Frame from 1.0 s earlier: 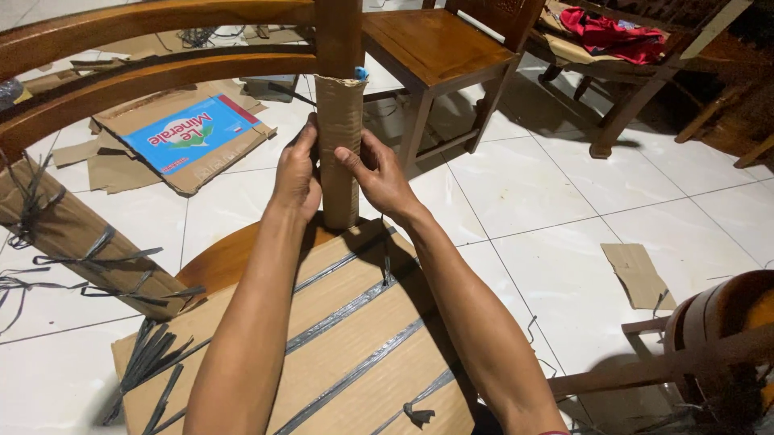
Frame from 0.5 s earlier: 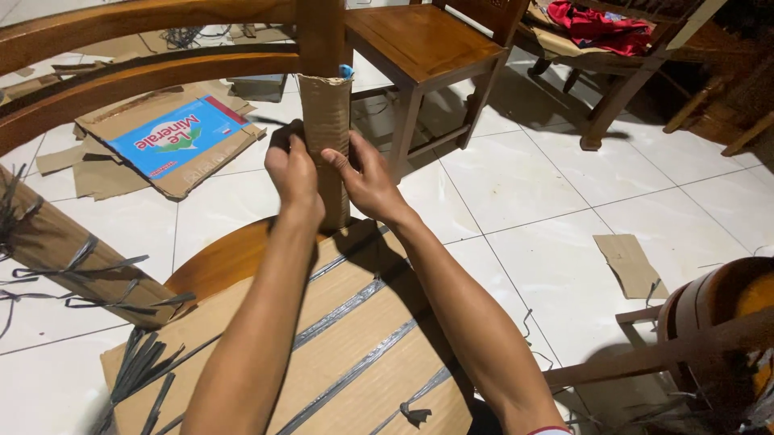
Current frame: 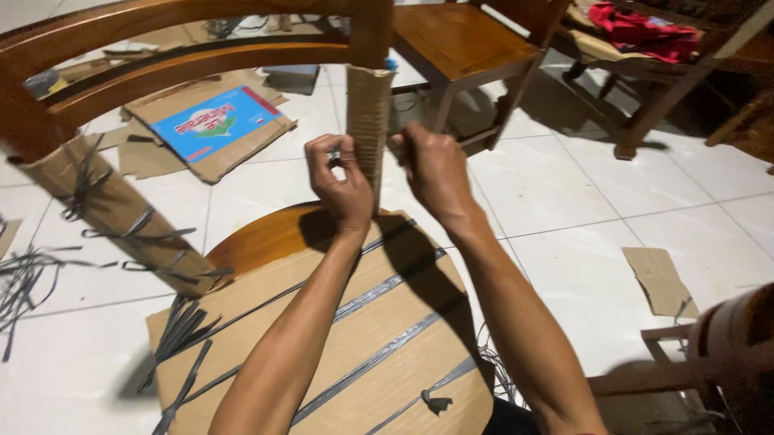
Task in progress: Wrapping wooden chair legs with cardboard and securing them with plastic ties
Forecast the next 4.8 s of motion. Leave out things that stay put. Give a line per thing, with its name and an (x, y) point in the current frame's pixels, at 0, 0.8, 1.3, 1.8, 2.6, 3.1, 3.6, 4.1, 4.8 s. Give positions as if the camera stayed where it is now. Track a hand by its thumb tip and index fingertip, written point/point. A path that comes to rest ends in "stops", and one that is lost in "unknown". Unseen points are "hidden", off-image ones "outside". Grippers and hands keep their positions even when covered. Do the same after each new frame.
dark grey plastic tie: (363, 145) (391, 154) (383, 153) (395, 148) (374, 159) (374, 164) (380, 156) (373, 147) (366, 147)
left hand: (347, 136)/(348, 142) (374, 146)/(368, 157) (383, 150)/(385, 154) (393, 143)/(398, 144) (362, 135)/(359, 160) (376, 141)/(369, 164) (373, 145)/(377, 154) (335, 132)/(341, 146) (334, 128)/(340, 145)
right hand: (395, 144)/(400, 149) (399, 160)/(386, 149) (380, 147)/(371, 140) (384, 157)/(368, 161) (377, 165)/(368, 164) (380, 162)/(372, 168) (387, 161)/(380, 162) (430, 132)/(426, 148) (382, 154)/(380, 146)

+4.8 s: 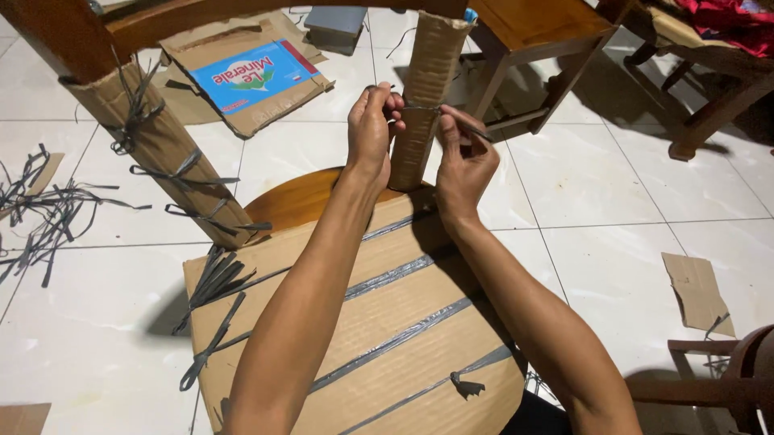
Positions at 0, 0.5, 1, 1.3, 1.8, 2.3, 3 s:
dark grey plastic tie: (420, 109) (429, 101) (440, 105) (429, 102) (430, 110) (434, 103) (424, 107)
left hand: (387, 85)/(391, 104) (407, 93)/(419, 109) (453, 112)/(446, 77) (419, 109)/(425, 95) (428, 110)/(429, 107) (427, 117)/(430, 105) (426, 111)/(424, 106)
right hand: (438, 117)/(436, 109) (431, 97)/(429, 97) (435, 112)/(433, 113) (435, 105)/(436, 101) (440, 102)/(434, 104) (438, 103)/(439, 100) (433, 113)/(436, 98)

